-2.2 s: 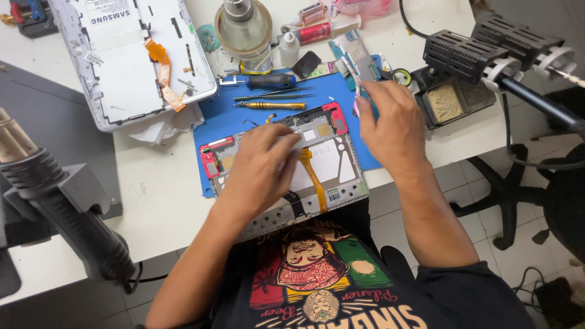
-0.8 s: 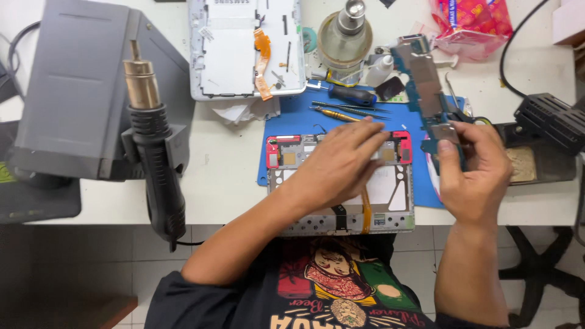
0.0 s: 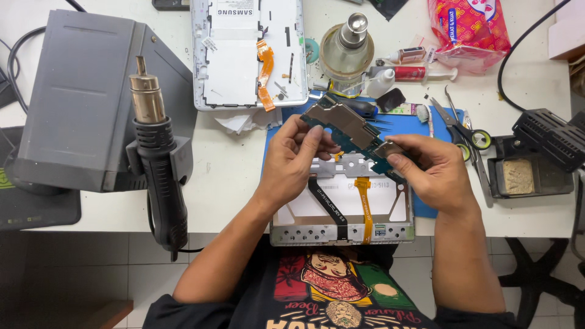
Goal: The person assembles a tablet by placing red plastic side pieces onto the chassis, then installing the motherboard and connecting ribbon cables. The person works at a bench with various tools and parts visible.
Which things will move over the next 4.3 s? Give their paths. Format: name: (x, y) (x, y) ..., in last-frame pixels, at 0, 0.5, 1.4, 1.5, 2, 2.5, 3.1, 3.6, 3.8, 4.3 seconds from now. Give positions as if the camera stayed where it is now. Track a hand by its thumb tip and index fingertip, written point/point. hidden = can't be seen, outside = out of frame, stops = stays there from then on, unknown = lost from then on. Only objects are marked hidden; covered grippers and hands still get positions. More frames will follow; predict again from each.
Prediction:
blue tablet motherboard: (358, 135) (348, 145) (346, 194) stops
tiny metal component: (281, 97) (281, 97) (281, 97) (281, 97) (290, 97) (301, 97) (357, 142) (370, 144) hidden hidden
left hand: (318, 131)/(325, 127) (308, 143)/(312, 139) (321, 164)/(320, 156) (318, 163)/(319, 156) (315, 152)/(316, 151) (311, 145)/(314, 133) (353, 142)/(359, 140) (365, 140)/(370, 142) (365, 135)/(370, 128) (350, 147)/(354, 143)
right hand: (388, 158)/(388, 141) (387, 157)/(386, 147) (354, 179)/(350, 177) (335, 154)/(332, 154) (284, 92)/(283, 95) (305, 97)/(305, 93) (365, 143)/(364, 144) (375, 141)/(372, 141) (394, 136)/(393, 136) (385, 146)/(380, 150)

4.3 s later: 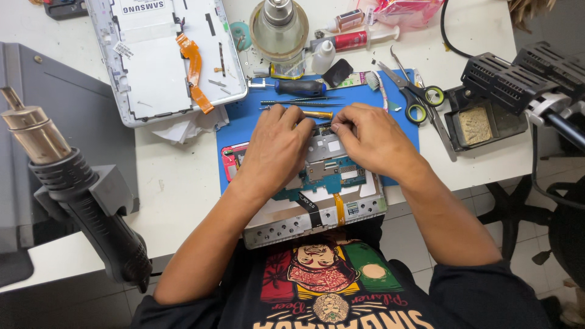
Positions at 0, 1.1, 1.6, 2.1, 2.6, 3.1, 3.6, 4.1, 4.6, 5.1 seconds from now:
left hand: (304, 133)/(308, 128) (308, 136)/(314, 129) (310, 137)/(314, 132) (310, 138)/(315, 133) (312, 143)/(320, 132) (313, 144)/(322, 133) (318, 145)/(322, 135) (318, 145)/(321, 134) stops
right hand: (339, 125)/(336, 129) (341, 132)/(336, 127) (341, 134)/(334, 131) (340, 133)/(334, 131) (338, 136)/(334, 135) (336, 137)/(334, 136) (334, 143)/(334, 135) (339, 144)/(334, 136) (338, 142)/(333, 133) (349, 133)/(340, 123)

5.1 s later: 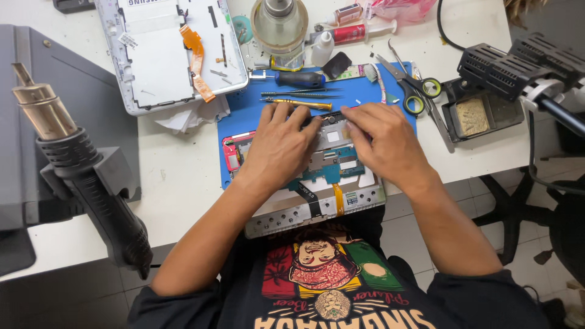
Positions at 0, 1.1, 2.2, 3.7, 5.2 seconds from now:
blue tablet motherboard: (320, 168) (320, 168) (301, 171) (291, 165) (309, 150)
left hand: (313, 136)/(317, 123) (256, 143)/(267, 126) (215, 130)/(223, 103) (219, 135)/(217, 115) (287, 181)/(270, 154)
right hand: (348, 124)/(339, 114) (358, 120)/(355, 102) (337, 185)/(334, 151) (330, 174)/(325, 170) (329, 165)/(333, 151)

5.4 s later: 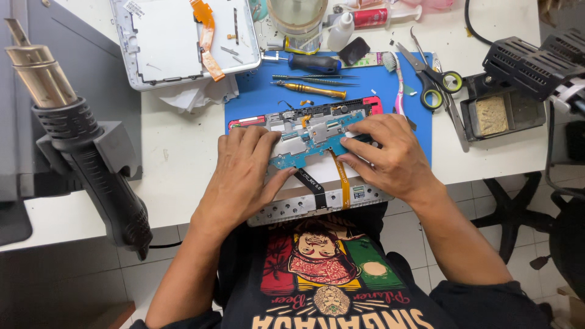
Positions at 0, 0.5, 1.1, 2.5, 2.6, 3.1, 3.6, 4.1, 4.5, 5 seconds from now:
blue tablet motherboard: (316, 138) (320, 116) (327, 119) (325, 125) (323, 127) (322, 125) (318, 114) (320, 114) (313, 116) (306, 111)
left hand: (293, 170)/(280, 139) (297, 159)/(275, 118) (294, 120)/(298, 96) (302, 112)/(309, 96) (302, 111)/(308, 95) (304, 107)/(310, 97) (298, 102)/(302, 94) (300, 102)/(305, 94) (275, 97)/(281, 90) (257, 111)/(253, 100)
right hand: (340, 154)/(344, 142) (362, 141)/(384, 120) (338, 132)/(327, 120) (341, 118)/(321, 120) (339, 116)/(317, 117) (339, 116)/(315, 109) (346, 121)/(323, 112) (345, 130)/(329, 113) (347, 126)/(337, 100) (347, 141)/(355, 95)

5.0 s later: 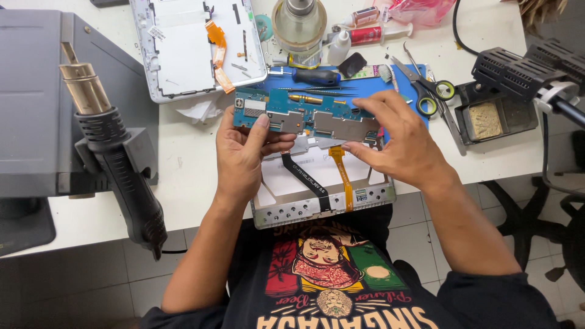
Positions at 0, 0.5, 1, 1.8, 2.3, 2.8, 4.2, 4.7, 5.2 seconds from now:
blue tablet motherboard: (308, 118) (295, 137) (293, 145) (310, 155) (309, 161) (306, 163) (311, 155) (307, 149) (307, 148)
left hand: (264, 118)/(261, 109) (253, 151)/(241, 121) (257, 156)/(245, 130) (278, 172)/(268, 145) (276, 164)/(275, 156) (246, 139)/(256, 129) (251, 151)/(253, 150) stops
right hand: (347, 144)/(353, 102) (329, 155)/(329, 124) (304, 160)/(304, 131) (324, 163)/(320, 139) (324, 166)/(318, 147) (320, 165)/(315, 148) (323, 160)/(319, 143) (323, 157)/(319, 142) (321, 155)/(319, 142)

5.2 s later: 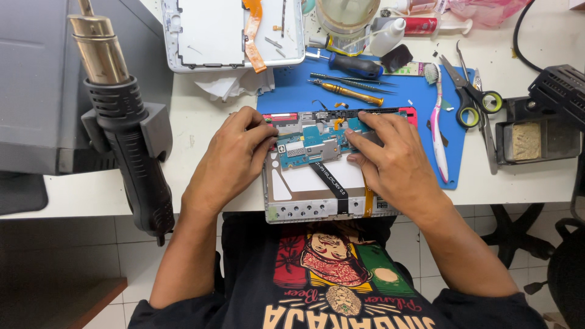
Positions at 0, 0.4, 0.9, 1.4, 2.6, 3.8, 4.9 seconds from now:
blue tablet motherboard: (335, 143) (333, 139) (332, 133) (332, 134) (333, 129) stops
left hand: (272, 137)/(276, 134) (270, 136)/(276, 134) (267, 134)/(276, 127) (266, 137)/(270, 135) (295, 141)/(295, 116) (314, 143)/(301, 117) (319, 146)/(310, 112)
right hand: (348, 153)/(348, 138) (349, 151)/(347, 132) (346, 148)/(348, 129) (348, 147)/(348, 128) (348, 143)/(349, 129) (330, 142)/(349, 118) (346, 143)/(355, 110)

